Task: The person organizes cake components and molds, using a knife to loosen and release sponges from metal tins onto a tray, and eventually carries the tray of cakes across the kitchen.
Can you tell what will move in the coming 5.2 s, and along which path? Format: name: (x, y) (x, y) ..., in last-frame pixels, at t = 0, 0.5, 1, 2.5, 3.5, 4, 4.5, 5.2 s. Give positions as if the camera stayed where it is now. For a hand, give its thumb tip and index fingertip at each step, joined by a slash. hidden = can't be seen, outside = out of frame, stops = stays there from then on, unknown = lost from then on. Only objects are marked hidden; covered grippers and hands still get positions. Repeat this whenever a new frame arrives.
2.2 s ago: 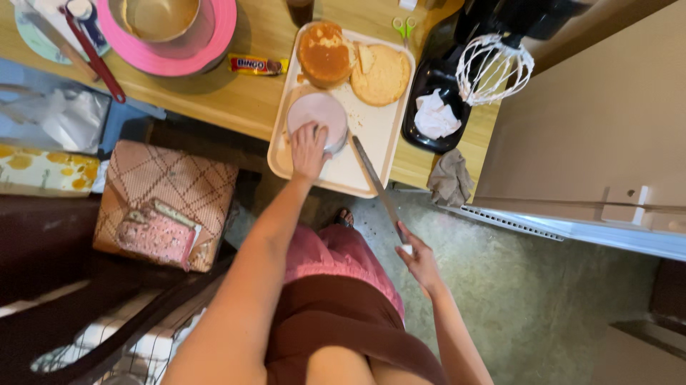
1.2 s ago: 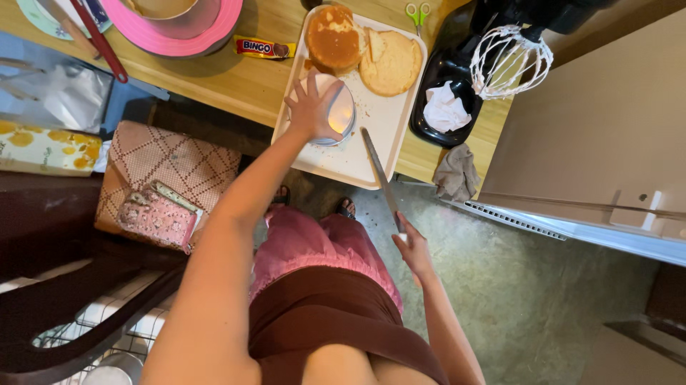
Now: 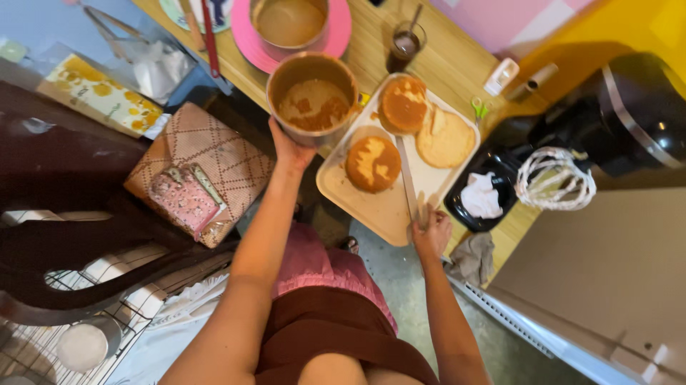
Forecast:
long serrated knife with white handle: (412, 198) (410, 200) (410, 200) (478, 189) (481, 180) stops
round metal cake tin: (312, 98) (292, 7) (297, 16) stops
round sponge cake with ridged top: (373, 163) (373, 163) (373, 163) (373, 163) (392, 165) (383, 178) (380, 172) (383, 153)
left hand: (273, 114)/(300, 100) (246, 12)/(267, 14) (289, 90)/(283, 78) (361, 214)/(352, 161) (383, 189)/(390, 142) (379, 146)/(361, 163) (350, 181)/(350, 151) (366, 167)/(364, 132)
right hand: (414, 224)/(427, 205) (355, 147)/(357, 130) (346, 168)/(342, 153) (473, 233)/(487, 224) (388, 195)/(416, 163) (413, 159)/(409, 171) (398, 202)/(410, 178) (384, 180)/(404, 160)

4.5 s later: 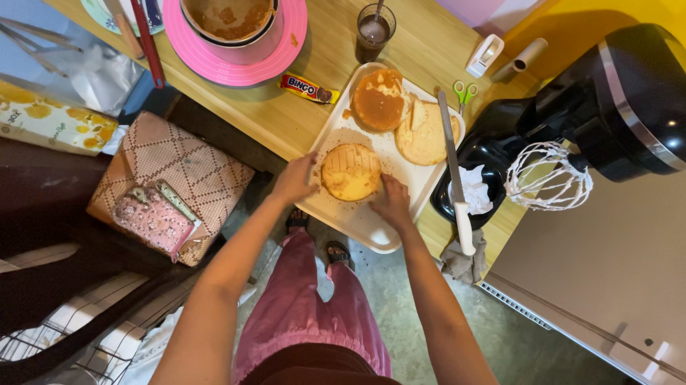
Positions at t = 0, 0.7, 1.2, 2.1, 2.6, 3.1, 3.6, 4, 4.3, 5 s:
long serrated knife with white handle: (454, 174) (454, 174) (456, 174) (454, 201) (459, 215) (495, 212) (498, 221) (500, 217) (466, 225) (269, 262)
round sponge cake with ridged top: (350, 171) (351, 153) (342, 140) stops
flat pale sponge slice: (426, 133) (426, 133) (426, 133) (426, 133) (438, 127) (438, 129) (422, 137) (422, 136) (416, 115) (416, 115)
left hand: (317, 187)/(314, 154) (333, 169)/(327, 132) (325, 176)/(319, 128) (404, 186)/(391, 165) (431, 160)/(416, 141) (443, 179)/(466, 138) (445, 180)/(470, 135) (443, 178)/(476, 136) (416, 199)/(428, 179) (234, 325)/(200, 312)
right hand: (372, 202)/(383, 175) (355, 180)/(375, 156) (429, 184)/(449, 167) (450, 238)/(459, 232) (448, 250)/(454, 245) (484, 251)/(486, 248) (483, 256)/(491, 252) (485, 250)/(494, 244) (455, 252)/(448, 254) (310, 269)/(307, 270)

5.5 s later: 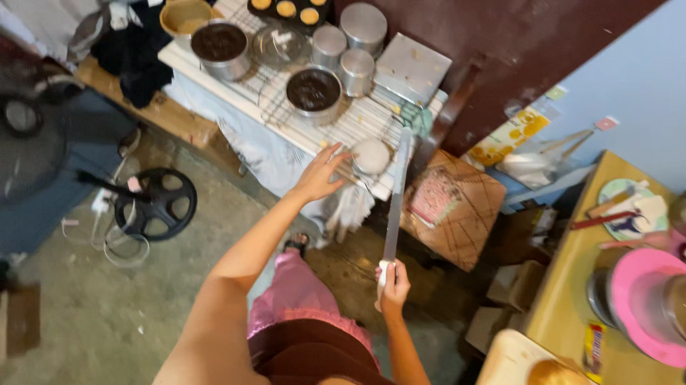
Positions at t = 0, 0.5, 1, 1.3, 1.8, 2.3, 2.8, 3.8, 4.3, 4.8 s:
long serrated knife with white handle: (393, 222) (377, 160) (380, 148) (365, 150) (368, 136) (367, 112) (374, 113) outside outside outside
round metal cake tin: (362, 29) (362, 29) (362, 22) (359, 26) (356, 22) (338, 8) outside (463, 308) (491, 350) (501, 357)
round pale sponge cake: hidden hidden hidden hidden hidden hidden hidden (480, 341) outside outside
left hand: (342, 182)/(350, 154) (358, 73)/(366, 33) (371, 16)/outside (370, 17)/outside (369, 15)/outside (351, 15)/outside outside (500, 295)/(500, 331) (554, 362)/(536, 378) (577, 379)/(544, 383)
right hand: (391, 266)/(387, 260) (363, 191)/(358, 192) (363, 178)/(360, 179) (351, 176)/(348, 177) (357, 160)/(355, 160) (358, 145)/(356, 147) (359, 149)/(360, 148) outside outside outside

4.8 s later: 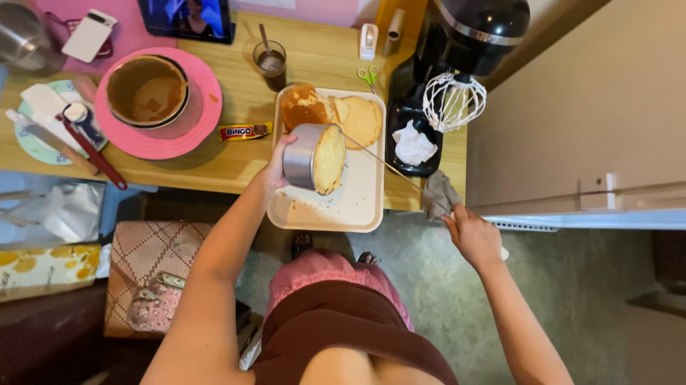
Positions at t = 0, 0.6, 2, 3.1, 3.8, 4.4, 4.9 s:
long serrated knife with white handle: (418, 188) (435, 187) (418, 204) (418, 220) (409, 232) (414, 225) (408, 236)
round metal cake tin: (311, 157) (329, 167) (357, 168) (369, 158) (369, 170) (372, 162) (367, 161)
round pale sponge cake: (330, 159) (346, 173) (363, 181) (375, 172) (374, 181) (375, 173) (372, 173)
left hand: (292, 136)/(312, 146) (318, 142)/(332, 153) (378, 169)/(374, 137) (376, 162)/(370, 136) (388, 163)/(371, 136) (388, 158)/(373, 139) (374, 157)/(356, 140)
right hand: (444, 219)/(456, 214) (448, 203)/(463, 198) (440, 231)/(449, 231) (433, 235)/(429, 227) (424, 241)/(428, 250) (425, 237)/(422, 238) (420, 242)/(427, 252)

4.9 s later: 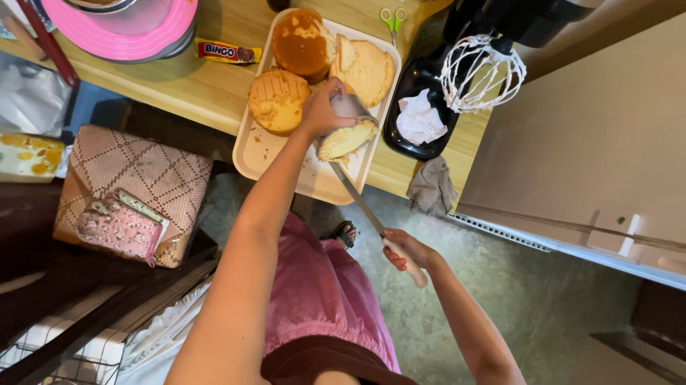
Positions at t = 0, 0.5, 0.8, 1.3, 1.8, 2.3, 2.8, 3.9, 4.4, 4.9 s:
long serrated knife with white handle: (374, 220) (362, 221) (361, 217) (375, 190) (374, 206) (398, 226) (382, 217) (376, 198) (365, 192) (365, 206)
round metal cake tin: (346, 124) (350, 117) (352, 112) (346, 114) (346, 119) (333, 127) (326, 123) (327, 112) (325, 114) (318, 124)
left hand: (356, 122)/(339, 96) (359, 121)/(337, 92) (356, 115)/(344, 84) (356, 125)/(354, 98) (352, 132)/(353, 104) (359, 126)/(347, 92) (323, 148)/(319, 95) (313, 140)/(323, 91) (311, 144)/(321, 97) (326, 143)/(309, 102)
right hand: (385, 231)/(389, 242) (377, 229)/(375, 248) (376, 227)/(371, 246) (390, 219)/(378, 200) (393, 258)/(385, 224) (397, 271)/(409, 240) (386, 261)/(388, 239) (381, 245)/(383, 223) (366, 225)/(363, 194) (377, 246)/(369, 215)

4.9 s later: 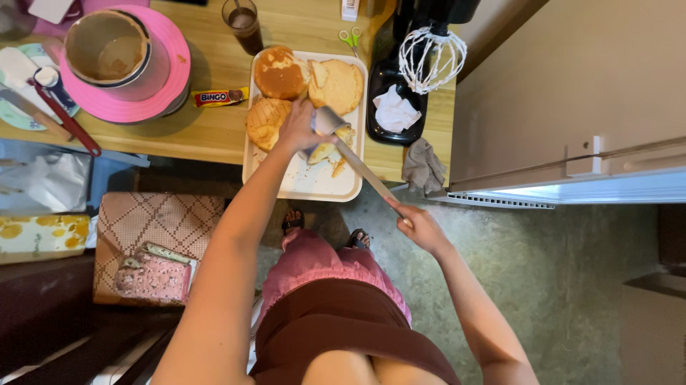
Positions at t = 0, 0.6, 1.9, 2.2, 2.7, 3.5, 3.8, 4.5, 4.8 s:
long serrated knife with white handle: (382, 190) (407, 207) (389, 185) (385, 177) (430, 189) (405, 103) (404, 100) (397, 101) (404, 106)
round metal cake tin: (324, 128) (319, 129) (330, 128) (329, 129) (332, 127) (332, 114) (296, 91) (166, 70) (116, 21)
left hand: (334, 144)/(312, 111) (357, 128)/(346, 102) (329, 155)/(313, 125) (328, 157)/(312, 124) (332, 147)/(318, 121) (336, 150)/(336, 121) (309, 124)/(275, 102) (136, 97)/(159, 107) (89, 38)/(111, 49)
right hand: (401, 224)/(387, 197) (418, 245)/(414, 220) (404, 222)/(398, 197) (394, 206)/(387, 182) (441, 225)/(441, 209) (411, 127)/(417, 104) (409, 119)/(416, 93) (390, 116)/(401, 86) (385, 119)/(397, 93)

